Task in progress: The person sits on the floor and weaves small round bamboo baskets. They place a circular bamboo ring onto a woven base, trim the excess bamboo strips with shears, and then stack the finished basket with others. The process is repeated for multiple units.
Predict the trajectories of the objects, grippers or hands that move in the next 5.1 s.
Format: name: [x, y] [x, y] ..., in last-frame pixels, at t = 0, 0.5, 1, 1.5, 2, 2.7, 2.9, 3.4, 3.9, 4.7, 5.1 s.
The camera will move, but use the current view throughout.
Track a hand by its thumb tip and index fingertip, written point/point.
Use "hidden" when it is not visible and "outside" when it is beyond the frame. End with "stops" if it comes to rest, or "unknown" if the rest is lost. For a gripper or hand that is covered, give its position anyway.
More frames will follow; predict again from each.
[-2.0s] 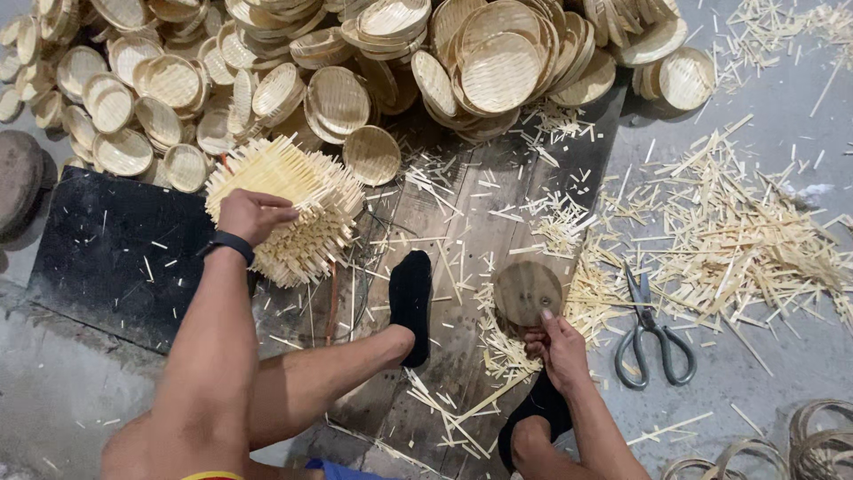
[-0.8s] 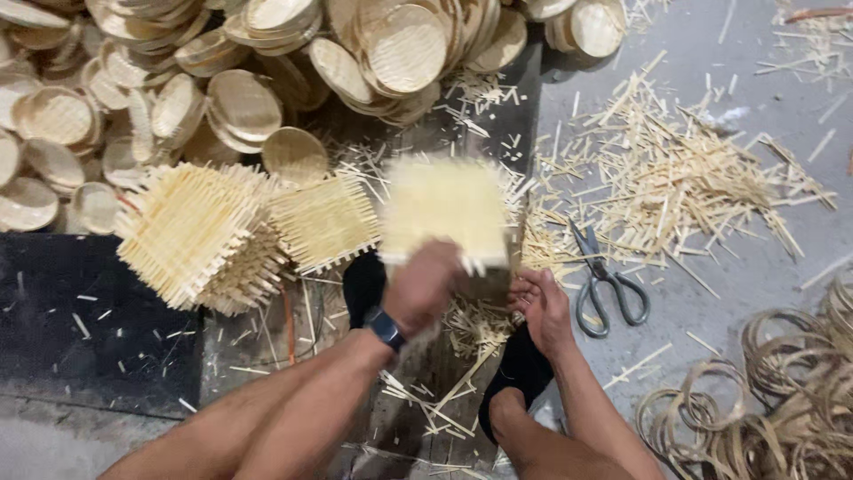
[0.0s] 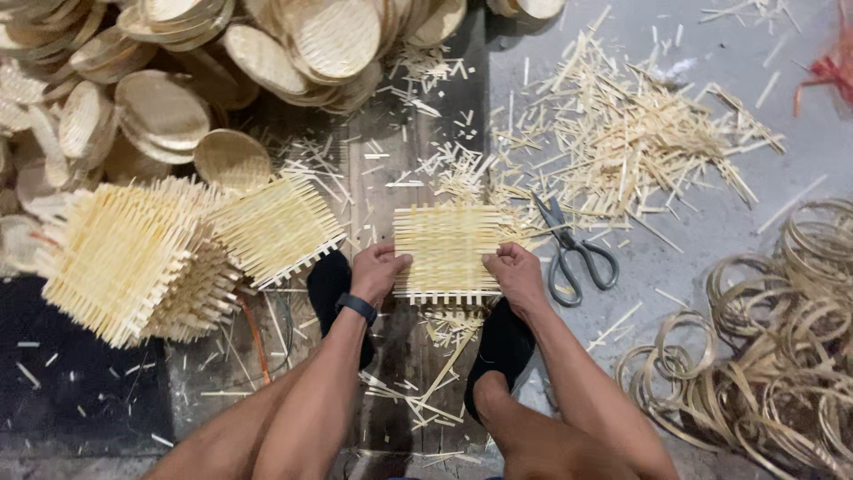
bamboo ring: hidden hidden [680, 337] [547, 324] [506, 343] [468, 268] [475, 301] [487, 327] [448, 282] [449, 261] [449, 259]
left hand: [407, 257]/[399, 250] [396, 255]/[378, 245] [385, 249]/[369, 232] [507, 260]/[515, 261] [474, 246]/[490, 286] [418, 236]/[442, 244] [433, 247]/[445, 263] [462, 269]/[446, 286] [408, 249]/[415, 250] [415, 259]/[409, 251] [415, 263]/[410, 255]
right hand: [484, 258]/[492, 257] [537, 260]/[546, 253] [657, 318]/[661, 318] [592, 299]/[571, 302] [496, 307]/[500, 292] [550, 251]/[514, 256] [533, 262]/[513, 286] [510, 275]/[532, 305] [485, 269]/[482, 269] [482, 254]/[487, 246] [482, 252]/[489, 246]

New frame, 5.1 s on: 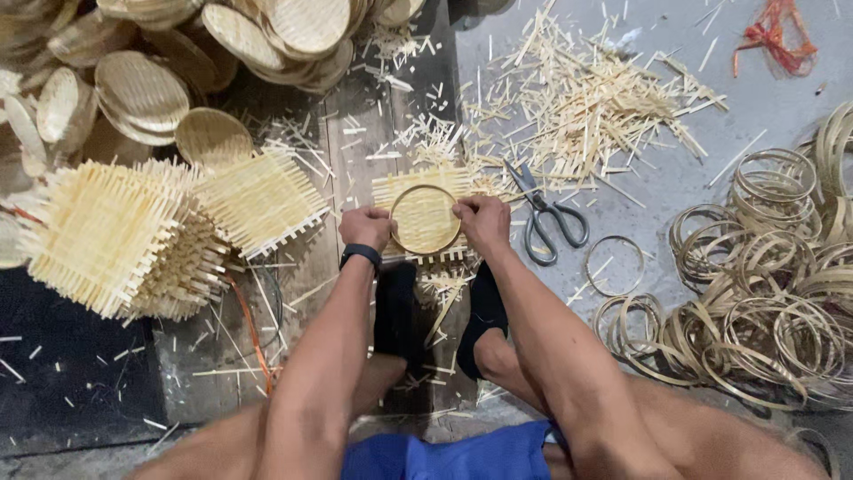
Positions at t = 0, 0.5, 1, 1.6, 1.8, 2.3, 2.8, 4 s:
woven bamboo mat: [425, 216] [424, 214] [426, 212] [435, 216] [431, 218] [426, 210] [426, 233] [425, 218]
metal shears: [541, 208] [541, 208] [541, 208] [541, 208] [541, 208] [541, 208] [528, 208] [483, 225]
left hand: [392, 226]/[386, 219] [395, 208]/[389, 209] [396, 209]/[389, 209] [428, 180]/[420, 187] [426, 182]/[416, 194] [409, 186]/[402, 186] [424, 264]/[428, 257] [439, 235]/[426, 203]
right hand: [457, 207]/[463, 202] [455, 210]/[460, 205] [457, 201]/[463, 198] [423, 247]/[422, 268] [459, 194]/[463, 203] [526, 156]/[526, 162] [542, 249]/[555, 239] [498, 237]/[512, 223]

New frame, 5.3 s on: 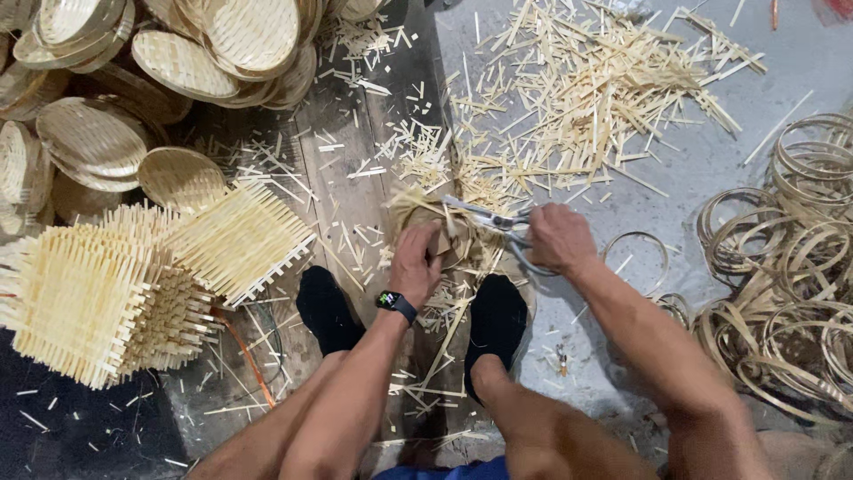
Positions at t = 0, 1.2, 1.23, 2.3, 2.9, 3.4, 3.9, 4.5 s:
woven bamboo mat: [432, 232] [439, 235] [439, 235] [442, 240] [444, 249] [449, 253] [444, 256] [452, 258]
metal shears: [504, 224] [496, 223] [496, 222] [506, 228] [568, 198] stops
round wooden mold with block handle: [435, 236] [440, 237] [440, 237] [445, 242] [445, 251] [451, 252] [445, 255] [461, 255]
left hand: [441, 255]/[439, 224] [424, 253]/[454, 223] [427, 255]/[449, 222] [446, 265]/[453, 227] [422, 234]/[412, 227] [421, 240]/[416, 237] [426, 269]/[424, 279] [441, 239]/[440, 228]
right hand: [528, 237]/[542, 223] [519, 235]/[534, 217] [524, 234]/[537, 217] [534, 243]/[542, 225] [499, 240]/[518, 216] [469, 231]/[476, 237] [472, 261]/[476, 267] [468, 257]/[470, 258]

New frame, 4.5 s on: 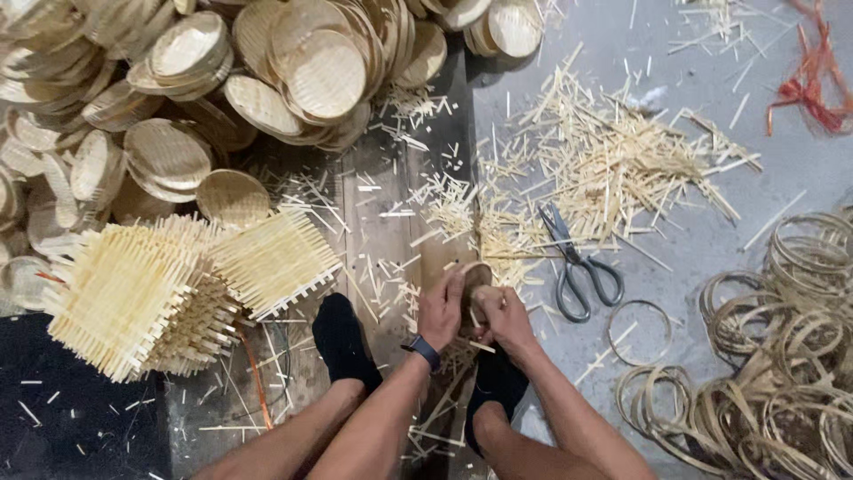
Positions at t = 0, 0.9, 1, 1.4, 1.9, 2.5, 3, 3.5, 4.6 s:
woven bamboo mat: [273, 261] [273, 261] [273, 261] [273, 261] [356, 237] [446, 280] [443, 279] [460, 276] [460, 276]
bamboo ring: [640, 332] [640, 332] [640, 332] [640, 332] [640, 332] [640, 332] [640, 332] [610, 285] [464, 291]
round wooden mold with block handle: [476, 293] [493, 287] [473, 292] [433, 278] [435, 278] hidden hidden hidden hidden
left hand: [460, 276]/[458, 268] [388, 194]/[405, 195] [436, 281]/[418, 258] [337, 266]/[305, 266] [337, 272]/[333, 266] [414, 287]/[407, 280] [413, 291]/[395, 278] [463, 277]/[458, 261] [419, 251]/[438, 264]
right hand: [481, 297]/[483, 299] [522, 287]/[500, 286] [506, 293]/[483, 287] [462, 289]/[458, 287] [476, 279]/[468, 280] [476, 283]/[478, 275] [557, 286]/[564, 277] [612, 307]/[614, 301] [512, 269]/[498, 267]

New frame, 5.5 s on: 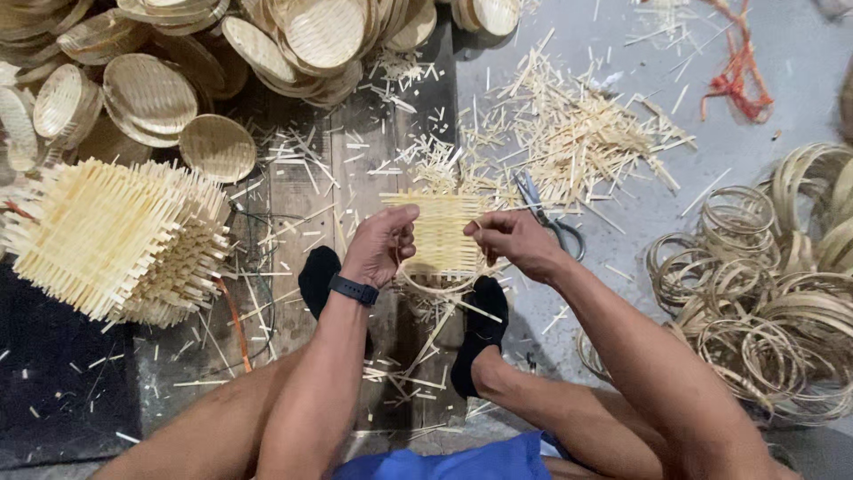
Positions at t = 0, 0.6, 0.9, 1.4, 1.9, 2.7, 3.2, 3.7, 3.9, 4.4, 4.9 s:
woven bamboo mat: [439, 235] [425, 238] [424, 239] [426, 241] [423, 238] [433, 237] [423, 243] [436, 211] [433, 230] [436, 223] [425, 224]
bamboo ring: [439, 259] [426, 238] [425, 240] [426, 245] [423, 244] [428, 236] [423, 242] [436, 211] hidden hidden hidden
metal shears: [544, 217] [544, 217] [544, 217] [544, 217] [544, 217] [544, 217] [544, 217] [544, 217] [544, 217] [529, 235] [493, 255]
left hand: [410, 211]/[412, 213] [394, 237]/[386, 230] [392, 240]/[383, 231] [394, 240]/[386, 236] [391, 235]/[385, 232] [428, 201]/[423, 204] [418, 206]/[412, 215] [426, 217]/[426, 204] [433, 256]/[444, 251] [442, 247]/[449, 213] [438, 239]/[414, 210]
right hand: [477, 229]/[470, 233] [457, 231]/[462, 222] [456, 232]/[461, 224] [457, 232]/[462, 226] [454, 232]/[458, 228] [420, 268]/[416, 288] [445, 211]/[453, 228] [570, 190]/[586, 194] [567, 225]/[576, 224] [530, 267]/[544, 249] [490, 276]/[506, 262]

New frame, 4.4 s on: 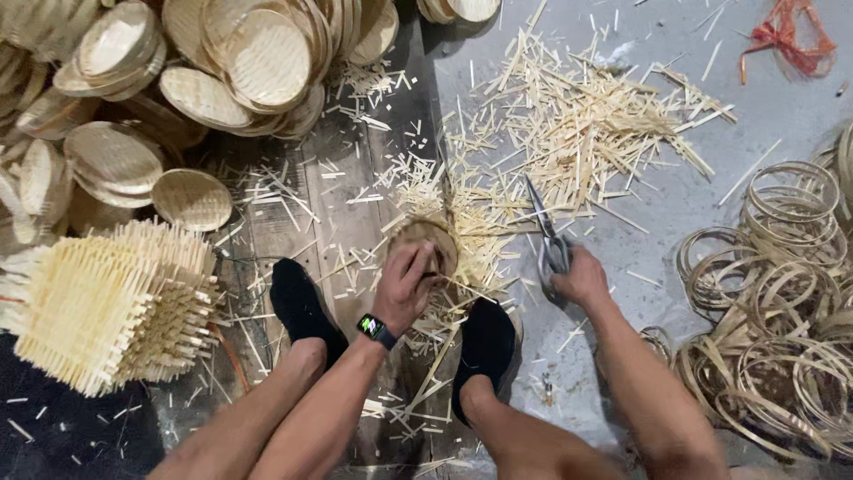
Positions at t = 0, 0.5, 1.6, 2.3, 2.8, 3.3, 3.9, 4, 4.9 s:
woven bamboo mat: [424, 253] [416, 252] [421, 258] [417, 256] [414, 262] [411, 262] [419, 262] [419, 263] [427, 275]
metal shears: [550, 240] [500, 275] [488, 252] [490, 248] [487, 249] [482, 250] [469, 250] [465, 249] [473, 253]
round wooden mold with block handle: [425, 253] [415, 254] [423, 259] [419, 257] [416, 263] [414, 263] [422, 266] [421, 267] [430, 278]
left hand: [434, 278]/[433, 244] [431, 268]/[401, 240] [422, 277]/[426, 243] [423, 272]/[415, 241] [437, 273]/[426, 243] [424, 270]/[404, 242] [410, 280]/[424, 248] [411, 280]/[425, 248] [419, 288]/[434, 260]
right hand: [553, 277]/[570, 255] [495, 300]/[516, 281] [511, 265]/[522, 248] [509, 264]/[526, 247] [509, 264]/[522, 248] [498, 267]/[518, 246] [487, 266]/[503, 246] [492, 260]/[501, 245] [484, 270]/[509, 249]

